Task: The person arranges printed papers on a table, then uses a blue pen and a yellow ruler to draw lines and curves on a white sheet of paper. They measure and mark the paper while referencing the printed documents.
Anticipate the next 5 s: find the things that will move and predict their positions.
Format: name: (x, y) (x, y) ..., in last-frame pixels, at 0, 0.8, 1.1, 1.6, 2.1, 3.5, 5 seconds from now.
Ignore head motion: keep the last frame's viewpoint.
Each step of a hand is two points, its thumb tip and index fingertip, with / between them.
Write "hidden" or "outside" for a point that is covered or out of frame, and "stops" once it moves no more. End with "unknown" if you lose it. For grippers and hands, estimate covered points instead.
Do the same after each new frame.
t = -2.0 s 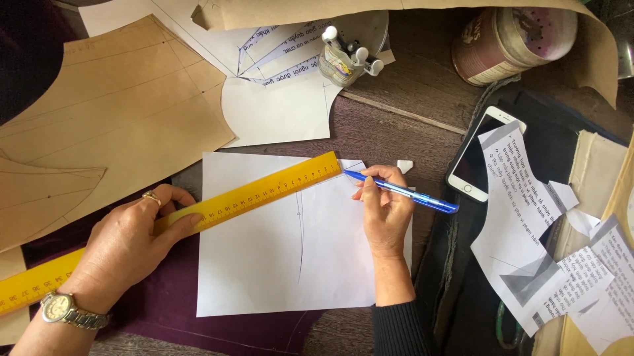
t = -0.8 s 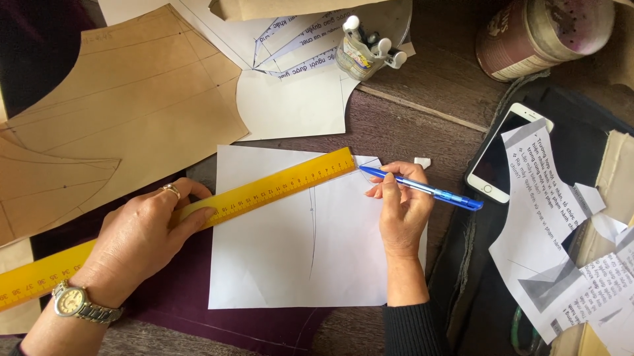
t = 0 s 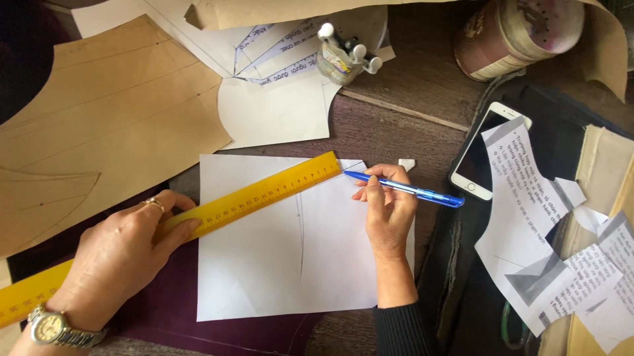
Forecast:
yellow ruler: (173, 228) (176, 228) (175, 228) (175, 227) (169, 214) (138, 221) (138, 221)
blue pen: (404, 188) (402, 188) (403, 188) (401, 189) (441, 210) (479, 318) (446, 339)
white sheet with drawn lines: (299, 237) (299, 237) (299, 237) (299, 237) (299, 237) (327, 230) (305, 209)
left hand: (191, 223)/(186, 215) (190, 222)/(185, 217) (189, 222)/(185, 216) (190, 222)/(185, 216) (155, 223)/(153, 204) (203, 258)/(177, 210) unknown
right hand: (373, 178)/(369, 175) (370, 178)/(366, 174) (370, 178)/(366, 175) (370, 179)/(367, 174) (416, 188)/(409, 175) (457, 280)/(472, 290) (418, 317)/(424, 327)

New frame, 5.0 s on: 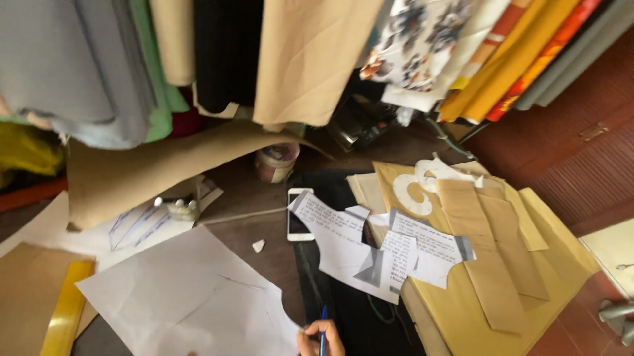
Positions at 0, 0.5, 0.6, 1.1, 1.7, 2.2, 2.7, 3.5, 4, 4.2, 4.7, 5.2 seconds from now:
blue pen: (323, 334) (314, 320) (313, 317) (306, 305) (298, 300) (298, 308) (306, 322) (296, 268) stops
white sheet with drawn lines: (193, 309) (239, 290) (237, 292) (219, 290) (202, 314) (197, 319) (201, 301) (201, 307) stops

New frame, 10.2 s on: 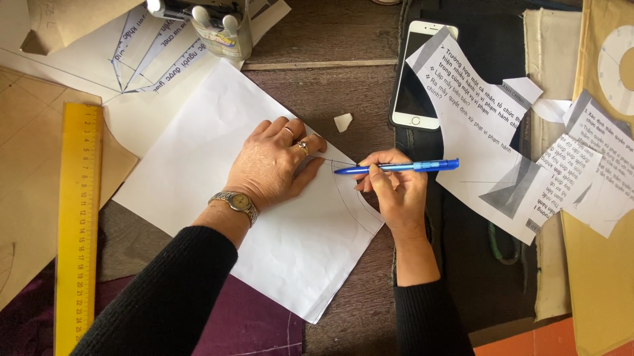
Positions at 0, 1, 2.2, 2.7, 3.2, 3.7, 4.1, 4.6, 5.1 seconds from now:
right hand: (369, 167)/(360, 168) (371, 172)/(362, 175) (374, 174)/(367, 169) (376, 175)/(368, 172) (374, 175)/(367, 174) (375, 174)/(367, 172) (376, 177)/(368, 177) (374, 175)/(367, 175) (378, 178)/(373, 183)

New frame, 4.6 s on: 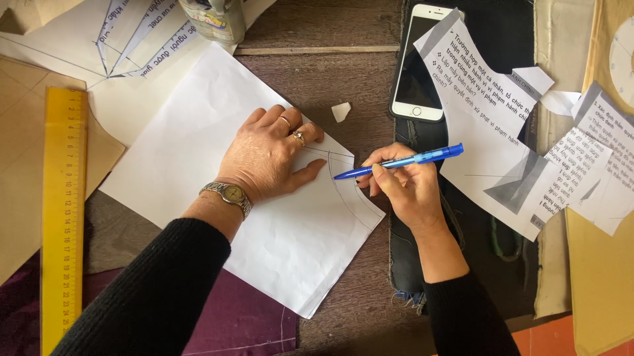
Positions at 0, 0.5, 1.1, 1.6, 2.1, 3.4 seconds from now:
blue pen: (398, 163) (402, 166) (408, 181) stops
left hand: (320, 163)/(314, 138) (321, 164)/(315, 137) (334, 223)/(339, 208) (324, 230)/(343, 211) (323, 233)/(344, 211) (327, 233)/(346, 217)
right hand: (372, 168)/(365, 167) (376, 171)/(371, 176) (386, 185)/(378, 181) stops

